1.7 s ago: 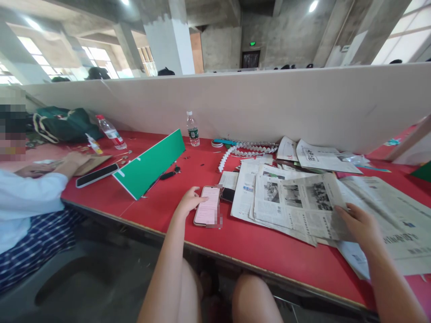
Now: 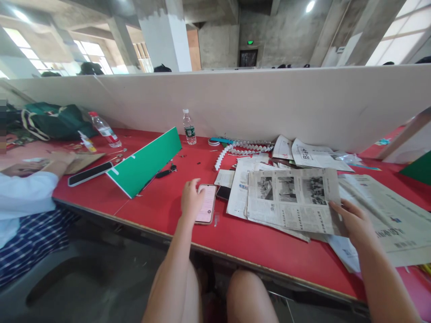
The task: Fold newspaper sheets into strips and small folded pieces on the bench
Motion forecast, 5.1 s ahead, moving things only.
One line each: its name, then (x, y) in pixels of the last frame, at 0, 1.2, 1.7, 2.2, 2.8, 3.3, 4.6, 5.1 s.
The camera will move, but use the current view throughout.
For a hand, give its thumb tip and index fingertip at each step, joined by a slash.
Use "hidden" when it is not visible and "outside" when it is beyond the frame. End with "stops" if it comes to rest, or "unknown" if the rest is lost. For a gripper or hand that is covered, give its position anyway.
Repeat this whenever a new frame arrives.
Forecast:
smartphone in clear case: (205, 205) (206, 204) (205, 204) (204, 205) (196, 206) (197, 206) (200, 207) (201, 209)
left hand: (205, 189)/(203, 180) (217, 211)/(202, 186) (212, 212)/(201, 185) (213, 201)/(201, 182) (212, 197)/(202, 182) (211, 196)/(200, 179) (210, 200)/(195, 181) (213, 205)/(196, 182)

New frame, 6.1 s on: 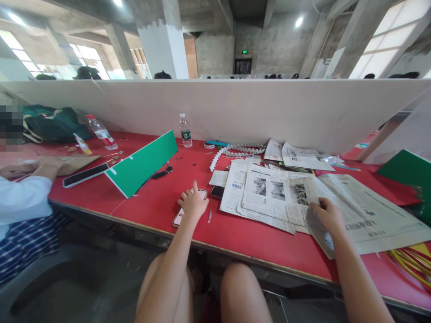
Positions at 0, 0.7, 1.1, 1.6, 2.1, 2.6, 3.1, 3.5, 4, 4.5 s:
newspaper sheet with photos and yellow advert: (281, 196) (281, 196) (281, 196) (282, 196) (281, 196) (282, 195) (277, 190) (275, 193) (266, 189) (268, 192)
left hand: (205, 197)/(193, 182) (205, 197)/(192, 180) (197, 190)/(183, 180) unknown
right hand: (311, 203)/(312, 201) (311, 203)/(312, 201) (311, 203)/(312, 201) (311, 203)/(312, 201) (311, 203)/(312, 201) (313, 200)/(314, 197) (310, 198)/(312, 195) (306, 198)/(306, 195) (297, 189)/(297, 187) (300, 192)/(299, 190)

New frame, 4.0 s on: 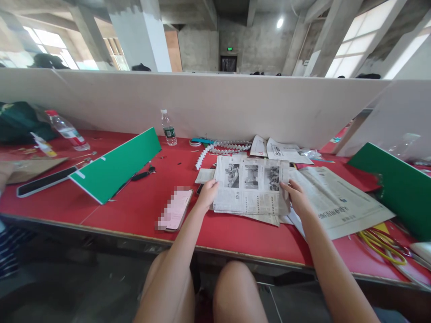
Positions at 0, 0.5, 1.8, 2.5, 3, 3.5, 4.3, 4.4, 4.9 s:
newspaper sheet with photos and yellow advert: (251, 186) (253, 188) (255, 193) (254, 193) (256, 188) (255, 192) (259, 196) (260, 198) (240, 193)
left hand: (221, 182)/(224, 184) (222, 184)/(225, 183) (184, 189)/(171, 182) (192, 196)/(179, 184) (224, 185)/(222, 178) (229, 188)/(229, 189) (230, 193)/(232, 187) (232, 196)/(235, 189) (226, 181)/(231, 182)
right hand: (280, 183)/(280, 181) (282, 186)/(282, 184) (283, 190)/(283, 190) (282, 189)/(282, 190) (286, 185)/(285, 184) unknown

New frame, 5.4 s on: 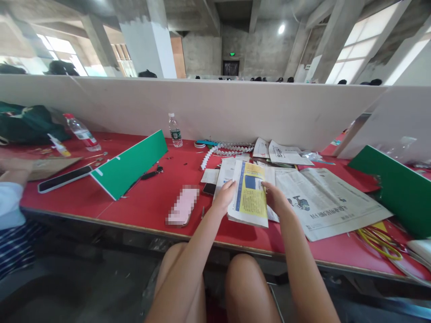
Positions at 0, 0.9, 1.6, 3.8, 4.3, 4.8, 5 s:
smartphone in clear case: (183, 206) (183, 206) (186, 206) hidden hidden hidden (388, 233)
newspaper sheet with photos and yellow advert: (249, 193) (259, 192) (258, 193) (266, 196) stops
left hand: (239, 182)/(239, 180) (189, 192)/(177, 184) (197, 201)/(184, 183) (274, 215)/(271, 199) stops
right hand: (261, 183)/(256, 181) (270, 186)/(269, 183) (270, 186)/(268, 182) unknown

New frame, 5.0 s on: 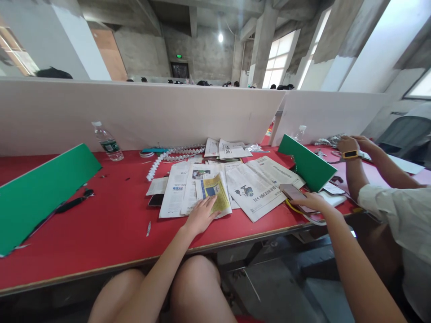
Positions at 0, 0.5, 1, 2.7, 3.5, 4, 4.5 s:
newspaper sheet with photos and yellow advert: (213, 196) (214, 196) (212, 197) (217, 173) stops
left hand: (221, 211)/(218, 196) (220, 210)/(218, 196) (209, 207)/(216, 199) (207, 170)/(205, 178) stops
right hand: (290, 200)/(301, 196) (290, 200)/(301, 199) (223, 188)/(228, 192) (281, 190)/(294, 188) (282, 188)/(292, 179) (280, 185)/(293, 179) unknown

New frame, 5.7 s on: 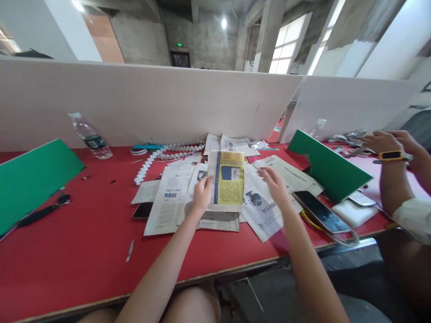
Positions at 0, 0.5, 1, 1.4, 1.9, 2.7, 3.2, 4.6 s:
newspaper sheet with photos and yellow advert: (226, 180) (223, 180) (222, 181) (221, 181) (222, 182) (224, 181) (221, 197) (228, 202)
left hand: (213, 176)/(214, 185) (210, 176)/(208, 188) (210, 177)/(208, 188) (209, 177)/(209, 187) (210, 177)/(209, 187) (211, 177)/(212, 186) (209, 176)/(211, 175) (217, 178)/(220, 181)
right hand: (266, 172)/(260, 170) (298, 201)/(313, 199) (302, 198)/(318, 201) (299, 202)/(315, 201) (302, 198)/(315, 204) (254, 175)/(251, 172) (230, 186)/(227, 182) (244, 172)/(240, 179)

